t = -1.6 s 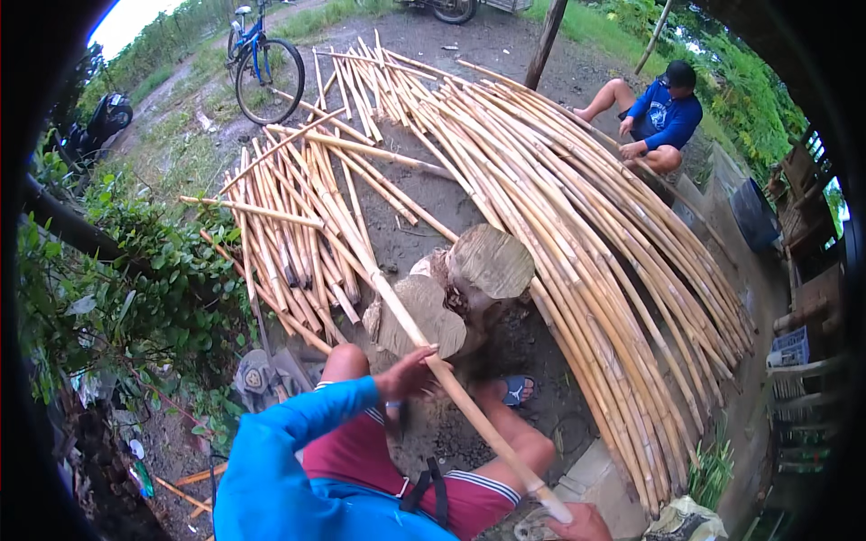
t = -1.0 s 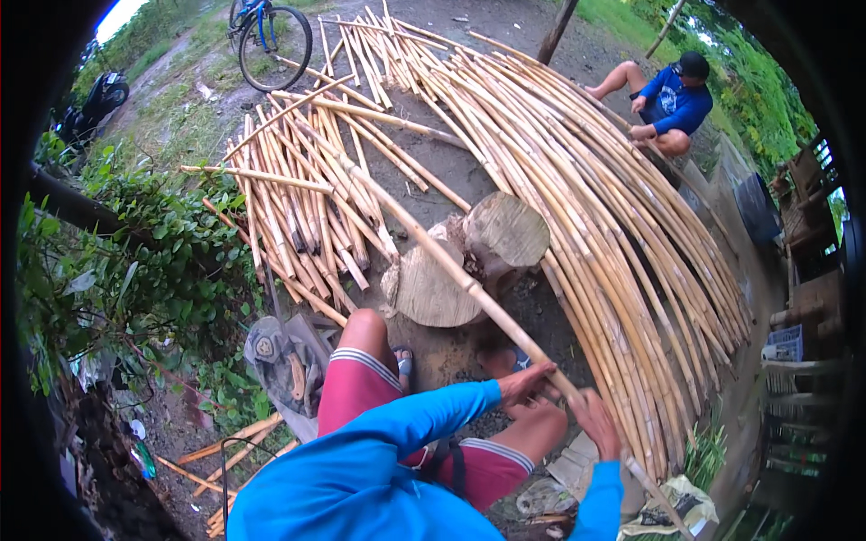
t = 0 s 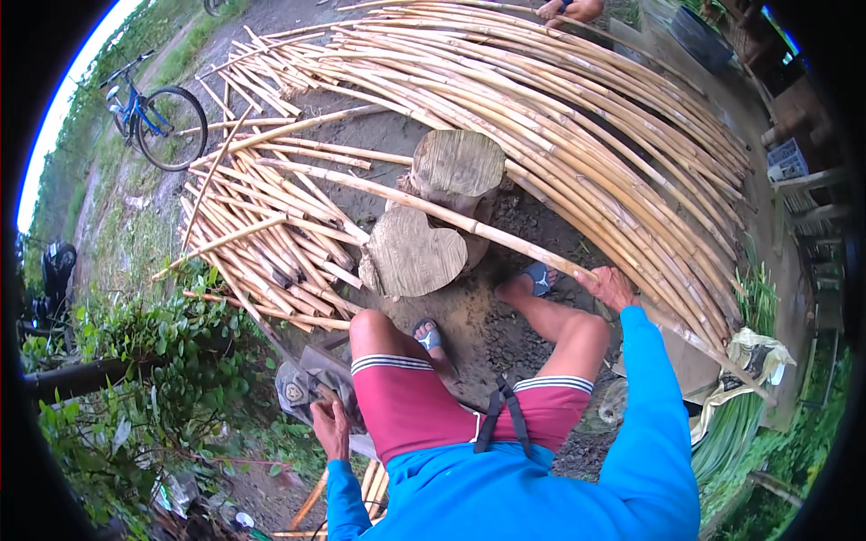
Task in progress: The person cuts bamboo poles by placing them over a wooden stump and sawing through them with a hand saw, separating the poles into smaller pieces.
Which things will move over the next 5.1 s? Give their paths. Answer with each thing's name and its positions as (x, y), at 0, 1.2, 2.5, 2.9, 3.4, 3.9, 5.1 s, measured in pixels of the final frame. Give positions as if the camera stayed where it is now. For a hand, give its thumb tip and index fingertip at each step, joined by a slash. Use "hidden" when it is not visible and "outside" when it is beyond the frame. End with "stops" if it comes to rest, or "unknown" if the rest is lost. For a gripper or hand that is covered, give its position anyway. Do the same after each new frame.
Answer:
long bamboo pole: (440, 212) (472, 230) (467, 234) (466, 237) (455, 230) (453, 224) (440, 223)
hand saw with wooden handle: (309, 379) hidden (518, 309) (508, 314) (494, 299) (486, 297) (513, 296)
left hand: (335, 404)/(329, 409) (319, 369)/(300, 344) (455, 323)/(450, 337) (444, 316)/(445, 336) (462, 318)/(458, 333) (472, 320)/(466, 331) (457, 315)/(458, 335)
right hand: (576, 275)/(598, 287) (537, 269)/(543, 263) (532, 286)/(537, 280) (527, 284)/(530, 280) (532, 288)/(541, 282) (540, 286)/(549, 279) (494, 262)/(499, 266)

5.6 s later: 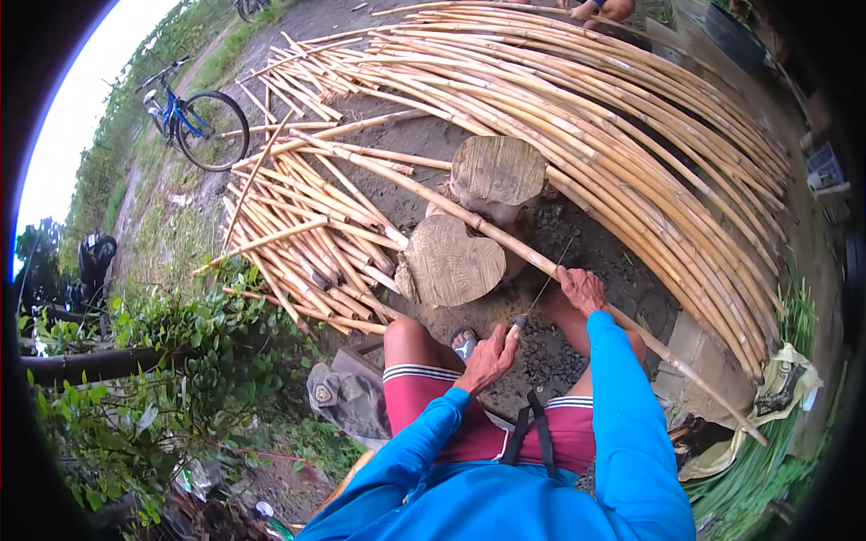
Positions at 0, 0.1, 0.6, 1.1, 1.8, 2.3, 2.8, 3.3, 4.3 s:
hand saw with wooden handle: (529, 308) (528, 309) (531, 312) (513, 308) (537, 310) (536, 314) (523, 320) (549, 289) (532, 313)
left hand: (514, 335)/(505, 337) (516, 336)/(508, 340) (519, 340)/(514, 335) (500, 335)/(497, 314) (520, 336)/(526, 314) (524, 341)/(521, 317) (510, 347)/(508, 325) (540, 314)/(525, 320) (523, 341)/(507, 347)
right hand: (560, 267)/(567, 283) (560, 268)/(568, 285) (562, 277)/(574, 292) (537, 269)/(545, 285) (556, 275)/(565, 286) (560, 274)/(573, 288) (555, 277)/(567, 291) (564, 299)/(576, 291) (569, 299)/(576, 295)

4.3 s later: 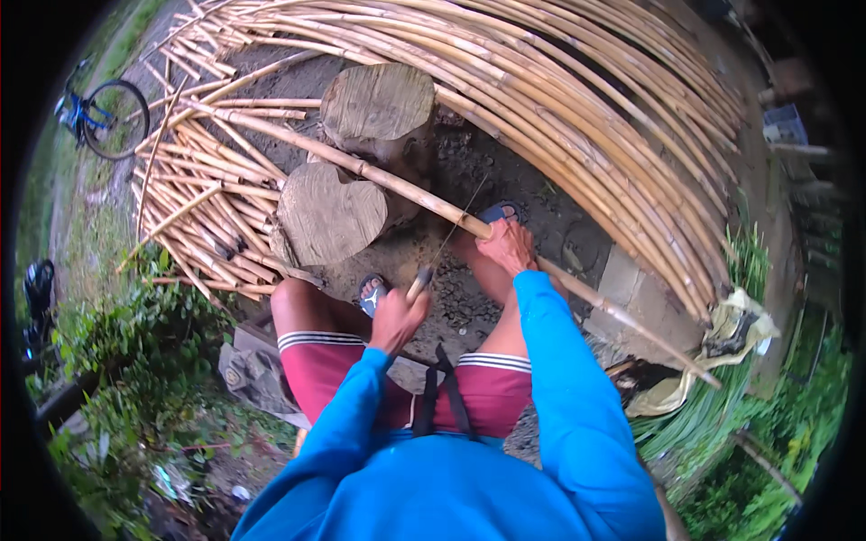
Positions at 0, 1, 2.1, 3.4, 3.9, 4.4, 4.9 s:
hand saw with wooden handle: (434, 260) (455, 233) (452, 245) (448, 235) (426, 287) (453, 221) (421, 286)
left hand: (425, 293)/(411, 299) (435, 274)/(425, 279) (441, 281)/(427, 294) (432, 270)/(420, 278) (418, 318)/(412, 322) (434, 273)/(421, 277) (410, 314)/(409, 312)

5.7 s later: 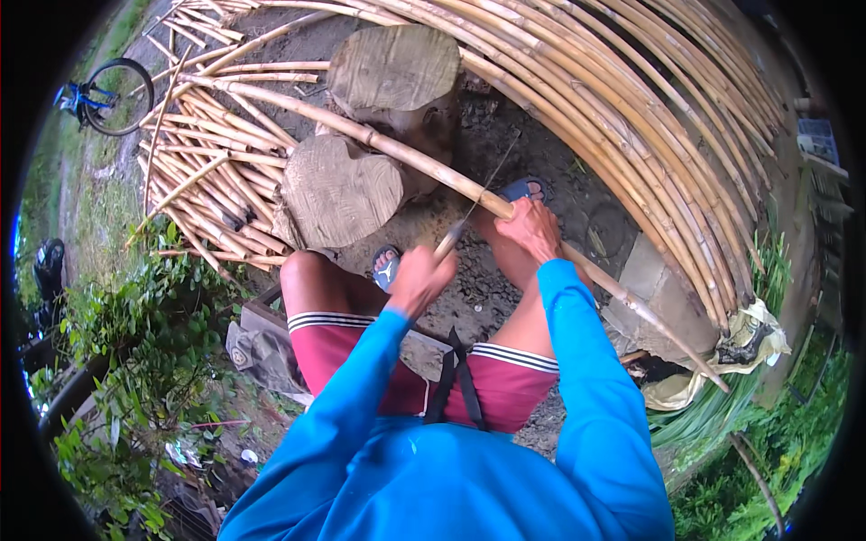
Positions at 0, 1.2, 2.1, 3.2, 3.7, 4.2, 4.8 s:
long bamboo pole: (382, 143) (392, 141) (382, 137) (385, 137) (381, 137) (396, 130) (386, 137)
hand saw with wooden handle: (467, 216) (472, 218) (464, 223) (444, 251) (443, 250) (450, 247) (432, 255)
left hand: (449, 260)/(433, 266) (450, 263)/(441, 265) (444, 268)/(437, 273) (423, 304)/(409, 303) (428, 297)/(420, 296) (433, 301)/(423, 299) (424, 299)/(418, 305)
right hand: (503, 217)/(510, 215) (507, 221)/(517, 216) (503, 221)/(513, 215) (501, 221)/(515, 216) (512, 209)/(512, 228) (530, 205)/(550, 203) (516, 222)/(533, 211)

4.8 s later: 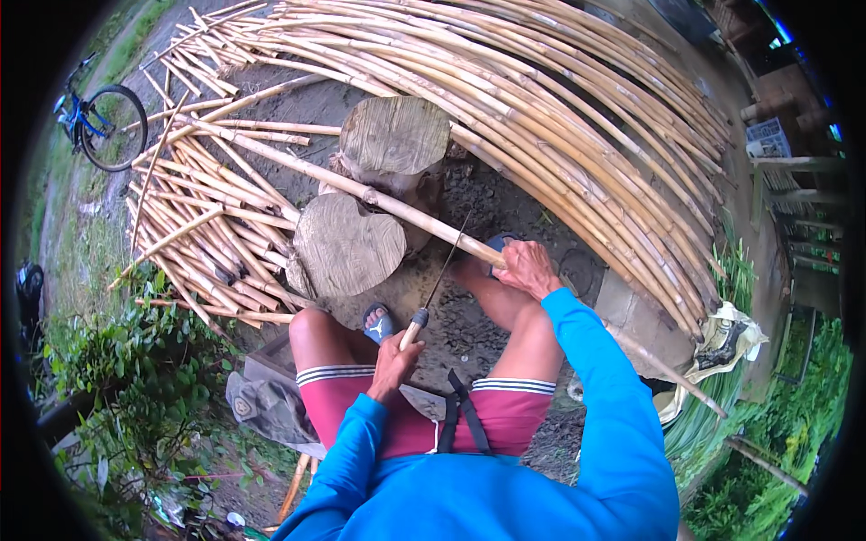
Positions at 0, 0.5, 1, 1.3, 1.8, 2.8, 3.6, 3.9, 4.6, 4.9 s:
hand saw with wooden handle: (428, 303) (429, 295) (438, 290) (440, 287) (440, 286) (432, 305) (455, 258) (458, 259) (432, 309) (443, 286)
left hand: (423, 343)/(417, 350) (418, 326)/(410, 337) (427, 319)/(420, 332) (431, 316)/(420, 327) (430, 315)/(419, 325) (426, 336)/(413, 348) (445, 295)/(426, 304) (450, 298)/(432, 304) (426, 345)/(416, 344) (435, 323)/(424, 328)
right hand: (497, 269)/(510, 259) (478, 260)/(497, 274) (480, 247)/(490, 265) (477, 244)/(487, 264) (471, 240)/(483, 252) (466, 246)/(481, 261) (465, 254)/(482, 258) (480, 276)/(493, 269) (488, 265)/(497, 263) (486, 265)/(497, 261)

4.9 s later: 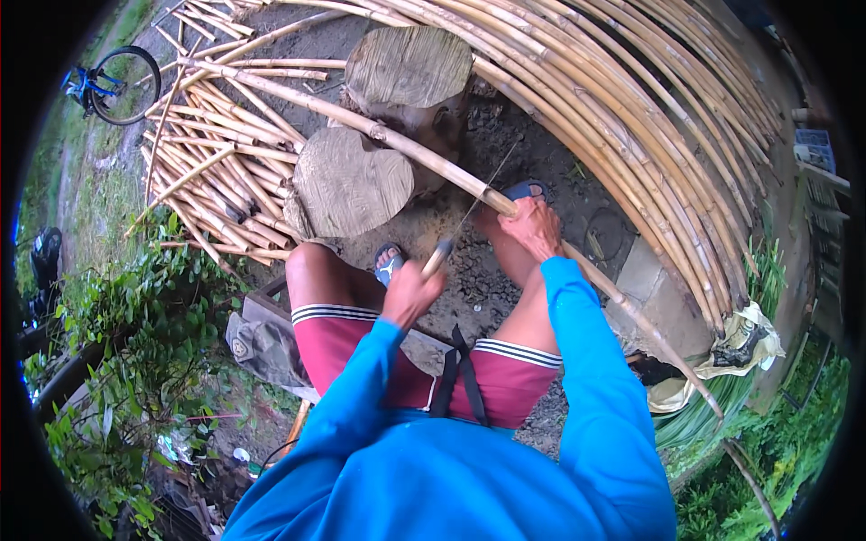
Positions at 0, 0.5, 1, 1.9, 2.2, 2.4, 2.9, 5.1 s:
long bamboo pole: (388, 137) (380, 132) (377, 134) (331, 107) (331, 107) (331, 107) (331, 107) (437, 171)
hand saw with wooden handle: (455, 231) (446, 246) (453, 226) (452, 221) (421, 263) (268, 291) (276, 334) hidden
shorter bamboo piece: hidden hidden hidden (598, 268) (612, 280) (625, 287) (616, 215) (494, 294)
left hand: (442, 271)/(430, 275) (437, 287)/(427, 286) (441, 266)/(428, 272) (435, 268)/(423, 273) (410, 313)/(404, 312) (297, 324)/(303, 331) (301, 361)/(294, 371) (416, 203)/(427, 200)
right hand: (505, 213)/(518, 210) (501, 212)/(514, 208) (497, 215)/(509, 208) (496, 209)/(508, 204) (511, 216)/(522, 212) (531, 219)/(546, 214) (598, 221)/(614, 220) (635, 288)/(610, 338)

